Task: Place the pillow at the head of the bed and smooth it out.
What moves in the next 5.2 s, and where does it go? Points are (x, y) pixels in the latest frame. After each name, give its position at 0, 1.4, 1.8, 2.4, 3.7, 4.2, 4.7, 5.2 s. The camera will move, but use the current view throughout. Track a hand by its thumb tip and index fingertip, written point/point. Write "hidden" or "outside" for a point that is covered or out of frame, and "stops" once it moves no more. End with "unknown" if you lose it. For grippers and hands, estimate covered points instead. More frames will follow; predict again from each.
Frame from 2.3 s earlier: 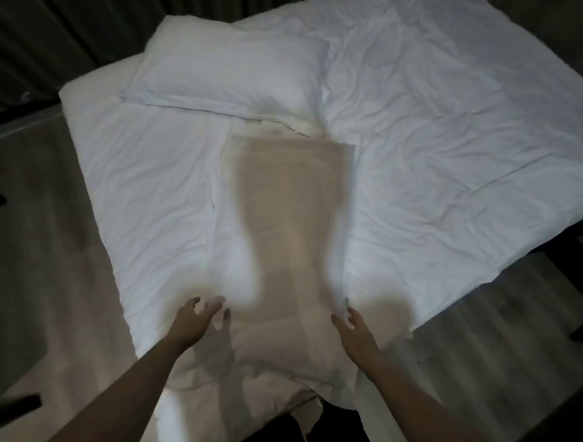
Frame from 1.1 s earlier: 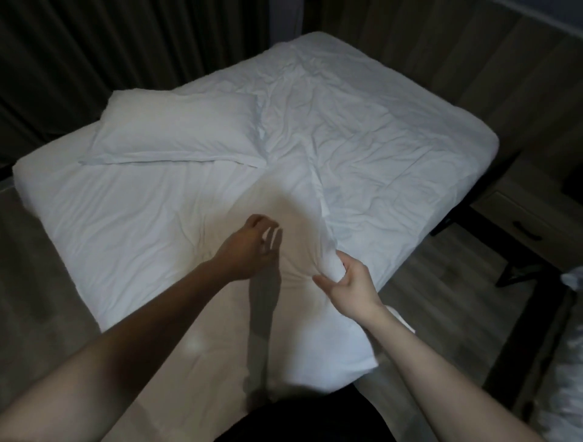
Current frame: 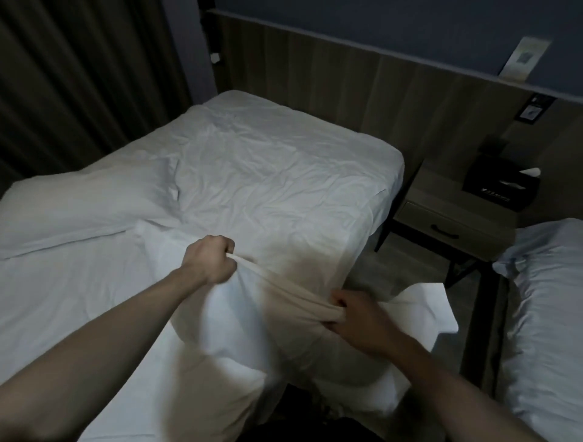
white pillow: (287, 319) (389, 139) (399, 121) (384, 106) (400, 93) (405, 96) (405, 89) (403, 99)
left hand: (226, 264)/(225, 260) (352, 109)/(354, 102) (372, 91)/(369, 85) (359, 76)/(358, 71) (373, 67)/(376, 67) (382, 69)/(382, 68) (385, 59)/(386, 59) (379, 71)/(372, 81)
right hand: (329, 320)/(350, 310) (427, 132)/(430, 139) (444, 116)/(447, 125) (435, 102)/(437, 111) (435, 87)/(436, 94) (439, 91)/(440, 95) (447, 82)/(446, 86) (450, 97)/(452, 101)

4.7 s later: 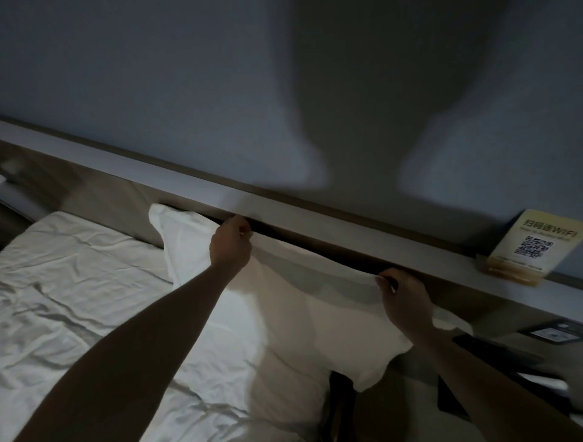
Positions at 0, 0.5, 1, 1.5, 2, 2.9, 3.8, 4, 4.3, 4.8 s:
left hand: (246, 232)/(249, 231) (244, 247)/(236, 262) (260, 237)/(269, 247) (261, 244)/(265, 253) (253, 247)/(250, 252) (223, 251)/(226, 238) (255, 291)/(244, 253) (258, 281)/(246, 244) (252, 264)/(241, 234) (203, 244)/(210, 225)
right hand: (380, 277)/(378, 280) (391, 299)/(395, 295) (409, 297)/(403, 299) (419, 309)/(421, 318) (388, 302)/(391, 287) (358, 282)/(353, 284) (349, 308)/(350, 284) (351, 311)/(359, 276) (351, 312)/(360, 274) (333, 305)/(337, 268)

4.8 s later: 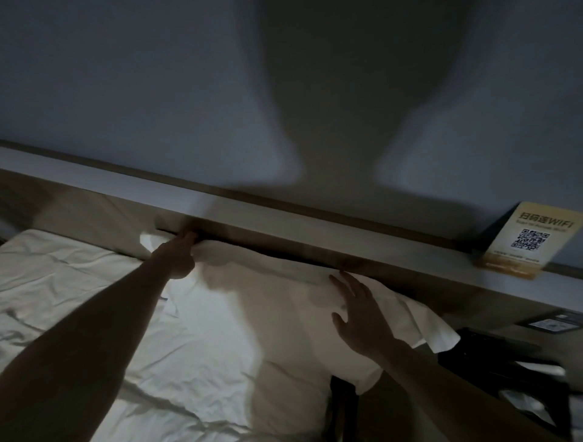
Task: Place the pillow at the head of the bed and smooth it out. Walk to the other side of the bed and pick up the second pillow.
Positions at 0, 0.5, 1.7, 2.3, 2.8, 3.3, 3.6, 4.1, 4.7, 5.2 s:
white pillow: (282, 314) (283, 315) outside stops
left hand: (188, 257)/(195, 236) (196, 240)/(187, 229) outside outside outside unknown
right hand: (331, 312)/(332, 273) (340, 322)/(341, 282) outside outside outside unknown

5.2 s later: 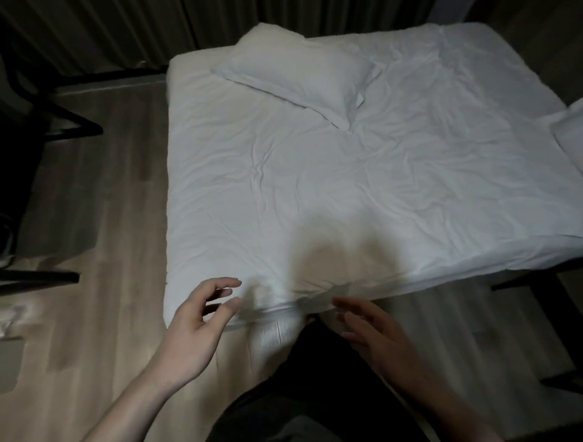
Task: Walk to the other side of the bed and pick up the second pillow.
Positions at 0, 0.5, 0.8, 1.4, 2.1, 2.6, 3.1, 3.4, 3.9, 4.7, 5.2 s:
left hand: (233, 299)/(240, 285) (162, 281)/(168, 265) (135, 238)/(143, 226) (36, 191)/(49, 184) outside outside/(5, 57) (45, 10)/(52, 5) outside outside outside outside
right hand: (339, 312)/(332, 301) (242, 248)/(233, 238) (238, 247)/(228, 231) (97, 253)/(94, 236) (5, 154)/(9, 143) (3, 102)/(16, 101) (75, 16)/(80, 13) (99, 4)/outside outside outside outside

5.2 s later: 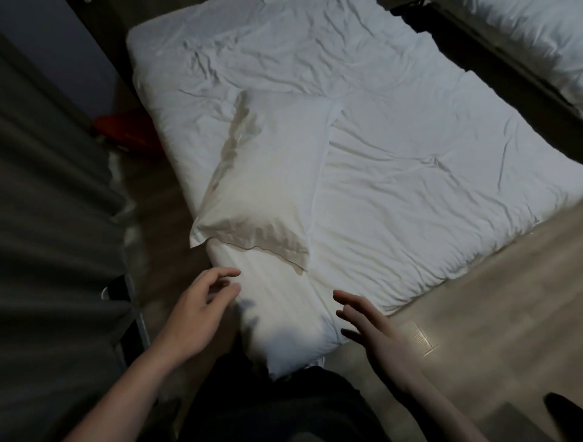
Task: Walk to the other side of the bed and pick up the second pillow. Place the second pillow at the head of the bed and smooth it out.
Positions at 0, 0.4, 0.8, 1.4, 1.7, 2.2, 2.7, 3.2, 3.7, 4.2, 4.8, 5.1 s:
white pillow: (269, 173) (269, 173) (270, 172) (272, 166) (255, 169) (209, 170) (185, 167) (150, 112) (131, 74) (99, 48) (99, 24) (117, 28)
left hand: (236, 287)/(242, 275) (208, 229)/(212, 228) (211, 196)/(204, 206) (231, 180)/(226, 179) (203, 180)/(195, 175) (107, 152)/(110, 140) (45, 85)/(57, 79) outside outside outside outside outside
right hand: (343, 305)/(334, 293) (313, 267)/(306, 253) (258, 234)/(257, 226) (249, 221)/(252, 213) (249, 183)/(258, 170) (234, 152)/(239, 112) (186, 110)/(194, 105) (144, 35)/(152, 47) outside outside outside outside

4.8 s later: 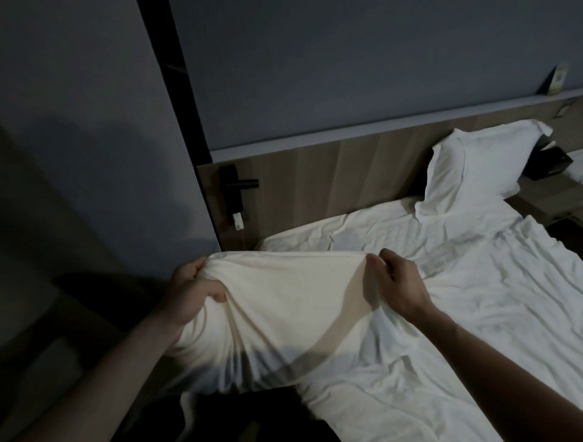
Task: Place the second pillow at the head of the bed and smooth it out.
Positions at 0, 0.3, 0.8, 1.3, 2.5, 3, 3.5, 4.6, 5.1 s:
white pillow: (287, 319) (293, 282) (288, 273) (298, 283) (339, 226) (332, 212) (329, 207) stops
left hand: (223, 300)/(233, 272) (240, 266)/(246, 254) (259, 260)/(258, 252) (270, 253)/(258, 259) (293, 197)/(285, 202) (284, 180)/(282, 181) (274, 172)/(267, 175) (269, 169)/(265, 166) (286, 169)/(279, 171)
right hand: (372, 254)/(387, 276) (354, 226)/(369, 241) (325, 230)/(338, 238) (322, 241)/(331, 243) (365, 168)/(375, 174) (361, 157)/(365, 161) (360, 148)/(360, 150) (370, 159)/(373, 163) (379, 164)/(382, 168)

